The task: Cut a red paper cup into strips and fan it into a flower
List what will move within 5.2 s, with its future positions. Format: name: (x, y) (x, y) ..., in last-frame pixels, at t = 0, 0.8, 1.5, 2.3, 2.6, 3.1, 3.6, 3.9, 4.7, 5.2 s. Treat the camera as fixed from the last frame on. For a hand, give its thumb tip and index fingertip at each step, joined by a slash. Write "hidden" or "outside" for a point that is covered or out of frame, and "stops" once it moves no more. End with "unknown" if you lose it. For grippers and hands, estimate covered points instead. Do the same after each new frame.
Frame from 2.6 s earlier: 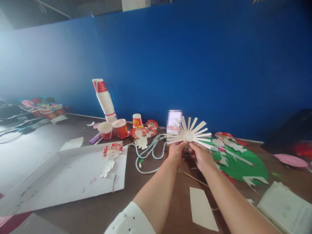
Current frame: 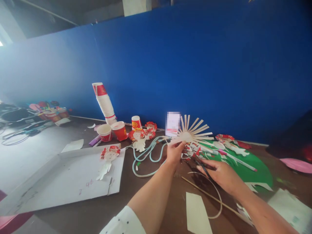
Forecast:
paper cup cut into fanned strips: (186, 137) (186, 137) (189, 140) (193, 142) (194, 143) (189, 141) (191, 142) (194, 145) (197, 148) (197, 149)
black-handled scissors: (200, 163) (201, 162) (201, 164) (202, 162) (203, 163) (204, 168) (206, 169) (208, 170) (210, 171) (212, 171)
left hand: (188, 141)/(187, 143) (188, 143)/(186, 142) (189, 145)/(189, 147) (191, 146)/(191, 148) (192, 147)/(192, 148) (189, 143)/(186, 144) (190, 146)/(190, 142) (192, 148)/(192, 144) (197, 154)/(195, 145) (197, 157)/(197, 149)
right hand: (198, 166)/(194, 160) (201, 162)/(200, 156) (201, 164)/(197, 161) (199, 163)/(197, 161) (200, 164)/(198, 162) (199, 170)/(198, 168) (201, 173)/(199, 168) (202, 172)/(199, 169) (205, 171)/(200, 168) (205, 172)/(203, 172)

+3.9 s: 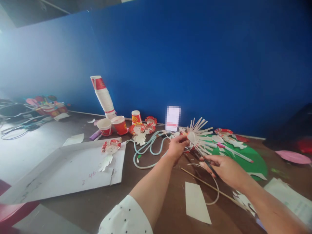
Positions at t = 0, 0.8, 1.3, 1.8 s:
paper cup cut into fanned strips: (193, 138) (196, 141) (197, 142) (198, 144)
left hand: (191, 141)/(192, 137) (196, 147)/(195, 138) (196, 149)/(197, 142) (196, 149)/(196, 144)
right hand: (201, 163)/(198, 161) (203, 162)/(199, 160) (204, 163)/(202, 163) (206, 161)/(208, 165)

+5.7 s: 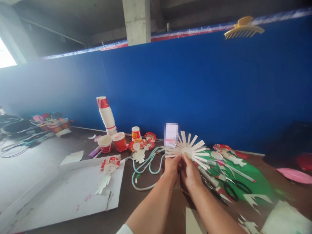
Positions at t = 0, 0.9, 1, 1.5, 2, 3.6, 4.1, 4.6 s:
paper cup cut into fanned strips: (186, 151) (183, 151) (183, 151) (185, 152) (186, 156) (196, 158) stops
thin wooden stick: hidden (209, 208) (214, 208) (199, 180) (199, 184) hidden (198, 188) (199, 187)
left hand: (183, 153)/(179, 154) (178, 154)/(177, 154) (178, 154)/(177, 153) (184, 156)/(182, 149) (185, 157)/(183, 149) (185, 156)/(184, 158) stops
right hand: (184, 152)/(180, 153) (211, 203)/(206, 205) (211, 198)/(207, 198) (186, 163)/(185, 165) (187, 168)/(184, 160) unknown

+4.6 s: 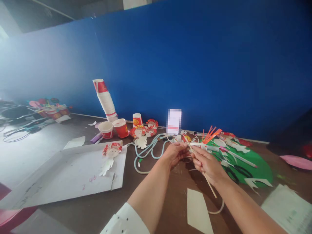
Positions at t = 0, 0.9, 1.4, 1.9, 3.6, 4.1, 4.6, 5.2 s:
thin wooden stick: (202, 171) (202, 167) (194, 156) (195, 155) hidden hidden hidden (195, 156)

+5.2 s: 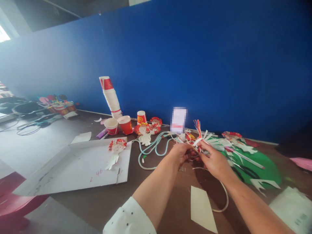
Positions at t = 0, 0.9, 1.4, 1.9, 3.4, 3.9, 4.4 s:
thin wooden stick: (199, 155) (202, 157) (201, 156) (201, 156) (207, 164) (207, 163) (205, 162)

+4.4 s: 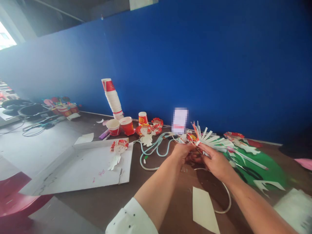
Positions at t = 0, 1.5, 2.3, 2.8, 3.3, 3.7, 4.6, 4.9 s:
paper cup cut into fanned strips: (200, 142) (205, 136) stops
thin wooden stick: (207, 162) (212, 169) (213, 171) stops
right hand: (202, 155)/(196, 143) (198, 152)/(201, 136) stops

